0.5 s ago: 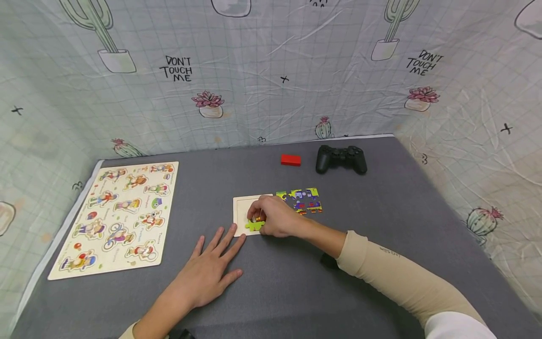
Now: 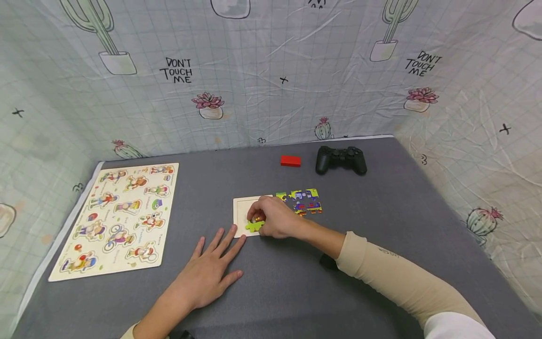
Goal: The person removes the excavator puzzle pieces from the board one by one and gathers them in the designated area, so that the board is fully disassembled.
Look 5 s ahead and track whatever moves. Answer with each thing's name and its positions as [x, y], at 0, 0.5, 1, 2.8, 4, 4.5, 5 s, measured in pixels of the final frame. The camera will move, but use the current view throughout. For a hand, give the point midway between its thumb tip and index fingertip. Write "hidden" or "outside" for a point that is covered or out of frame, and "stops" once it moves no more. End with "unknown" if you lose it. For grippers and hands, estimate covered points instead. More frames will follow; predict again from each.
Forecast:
green puzzle edge piece: [255, 225] [264, 222] [281, 220] [303, 225] stops
right hand: [254, 227] [263, 225] [280, 222] [303, 226] [292, 224] [271, 224] [264, 225]

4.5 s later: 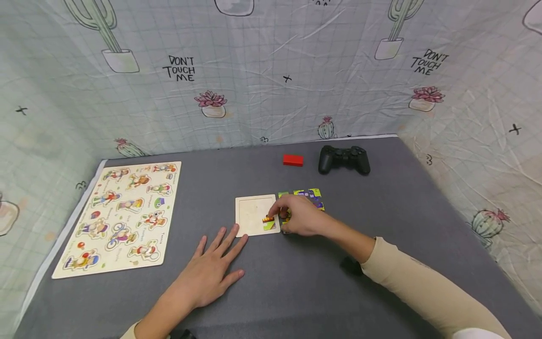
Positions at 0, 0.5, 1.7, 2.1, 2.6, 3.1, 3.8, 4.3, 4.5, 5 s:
green and orange puzzle corner piece: [268, 223] [268, 223] [270, 224] [270, 223] [269, 223] [273, 221] [295, 220] [310, 219] [315, 220] [322, 222]
right hand: [273, 224] [266, 224] [267, 225] [268, 225] [267, 226] [270, 224] [293, 223] [307, 224] [313, 223] [320, 224]

